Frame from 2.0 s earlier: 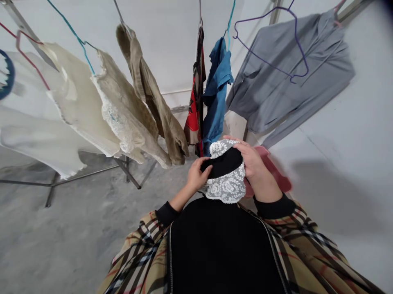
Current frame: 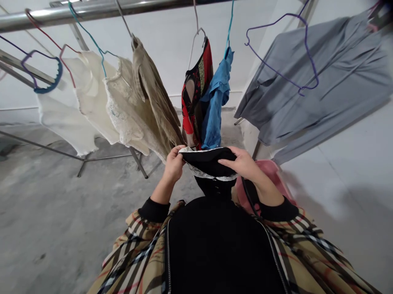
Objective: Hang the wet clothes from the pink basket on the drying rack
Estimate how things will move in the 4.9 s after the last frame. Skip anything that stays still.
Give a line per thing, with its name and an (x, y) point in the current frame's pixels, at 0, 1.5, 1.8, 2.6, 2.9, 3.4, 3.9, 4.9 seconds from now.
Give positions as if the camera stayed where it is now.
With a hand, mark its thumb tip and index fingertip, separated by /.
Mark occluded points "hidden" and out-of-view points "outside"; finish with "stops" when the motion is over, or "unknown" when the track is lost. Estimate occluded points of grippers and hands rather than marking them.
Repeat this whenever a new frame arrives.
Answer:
black top with white lace collar: (210, 167) (198, 184) (195, 176) (201, 174) (213, 185) (208, 177) (209, 176) (209, 173)
purple wire hanger: (287, 51) (280, 34) (268, 89) (228, 177) (227, 175) (218, 168) (227, 172) (195, 166)
left hand: (186, 154)/(186, 147) (199, 168)/(198, 171) (190, 162)/(192, 160) (211, 180)/(212, 176) (208, 179)/(211, 172) (198, 172)/(200, 166) (205, 174)/(208, 169) (178, 169)/(176, 165)
right hand: (219, 160)/(219, 153) (305, 63)/(291, 68) (273, 143)/(269, 139) (223, 176)/(225, 184) (220, 173)/(222, 182) (244, 169)/(242, 170) (211, 168)/(211, 164) (235, 167)/(233, 161)

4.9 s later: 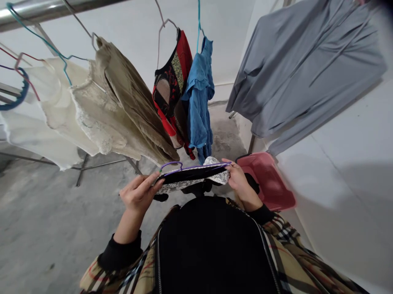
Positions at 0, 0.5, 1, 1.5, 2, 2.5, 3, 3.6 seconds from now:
black top with white lace collar: (196, 176) (196, 178) (192, 179) (194, 181) (192, 183) (199, 185) (200, 186) (224, 183)
purple wire hanger: (184, 169) (183, 169) (182, 170) (191, 168) (193, 174) (193, 176) (195, 176) (226, 166)
left hand: (160, 178)/(158, 173) (162, 181)/(163, 175) (166, 178)/(166, 176) (170, 176)/(174, 171) (163, 175)/(169, 168) (188, 182)/(188, 174) (183, 174)/(189, 170) (191, 183)/(192, 172)
right hand: (224, 166)/(223, 161) (231, 165)/(227, 159) (218, 171)/(216, 160) (218, 174)/(215, 172) (226, 177)/(222, 174) (225, 179)/(220, 175) (223, 185)/(218, 179) (262, 172)/(257, 168)

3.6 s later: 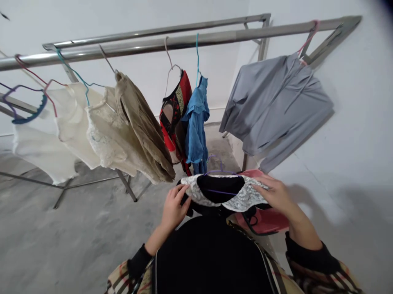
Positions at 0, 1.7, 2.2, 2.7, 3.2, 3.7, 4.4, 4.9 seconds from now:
black top with white lace collar: (220, 194) (256, 108) stops
purple wire hanger: (221, 180) (265, 64) stops
blue blouse on teal hanger: (196, 124) (196, 124) (196, 124) (196, 124) (197, 126) (193, 138) (192, 142) (195, 136)
left hand: (189, 197)/(189, 185) (188, 203)/(190, 194) (193, 205)/(195, 197) (196, 204)/(197, 196) (192, 194)/(191, 186) (200, 179)/(204, 171) (202, 186)/(198, 182) (198, 184)/(195, 184)
right hand: (253, 184)/(249, 181) (226, 170)/(225, 166) unknown

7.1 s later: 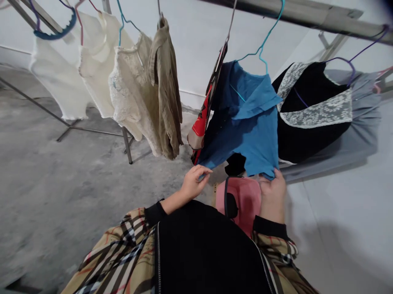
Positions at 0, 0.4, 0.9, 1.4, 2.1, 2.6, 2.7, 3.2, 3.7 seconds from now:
blue blouse on teal hanger: (246, 118) (240, 116) (246, 108) (225, 118) (231, 114) (247, 130) (256, 132) (47, 10) (47, 10)
red patterned top on pink hanger: (206, 110) (206, 110) (206, 110) (206, 110) (206, 110) (206, 110) (206, 110) (206, 110) (220, 107)
left hand: (208, 175)/(212, 173) (204, 170)/(208, 167) (205, 170)/(208, 168) (208, 163)/(198, 147) (202, 159)/(201, 160) (211, 171)/(211, 165) (208, 172)/(207, 166) (189, 182)/(188, 177) (179, 186)/(178, 182)
right hand: (277, 167)/(277, 164) (255, 159)/(264, 157) (238, 132)/(240, 128) (201, 145)/(198, 142) (215, 149)/(213, 139) (229, 156)/(225, 154) (240, 155)/(237, 153) (232, 167)/(233, 164) (222, 144)/(225, 139)

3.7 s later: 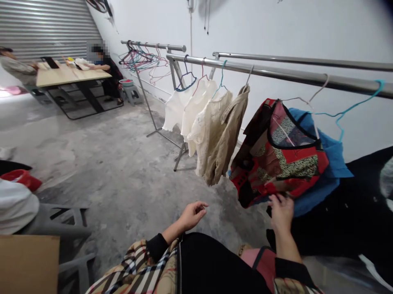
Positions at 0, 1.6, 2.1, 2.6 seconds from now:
red patterned top on pink hanger: (279, 159) (210, 117) stops
khaki shirt on hanger: (228, 135) (238, 146) (224, 126) (224, 126)
left hand: (208, 212)/(208, 208) (172, 100)/(168, 91) (179, 101)/(178, 103) (166, 109)/(161, 112)
right hand: (269, 195)/(276, 192) (264, 140)/(272, 135) (213, 143)/(218, 138) (191, 159)/(190, 156)

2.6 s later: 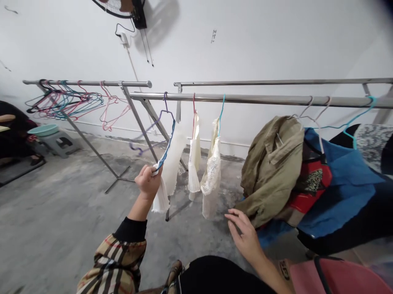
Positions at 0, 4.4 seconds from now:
cream sleeveless top: (194, 159) outside
cream lace top: (211, 171) (223, 160)
left hand: (163, 166)/(156, 173) (240, 157)/(228, 148)
right hand: (231, 223)/(225, 217) outside

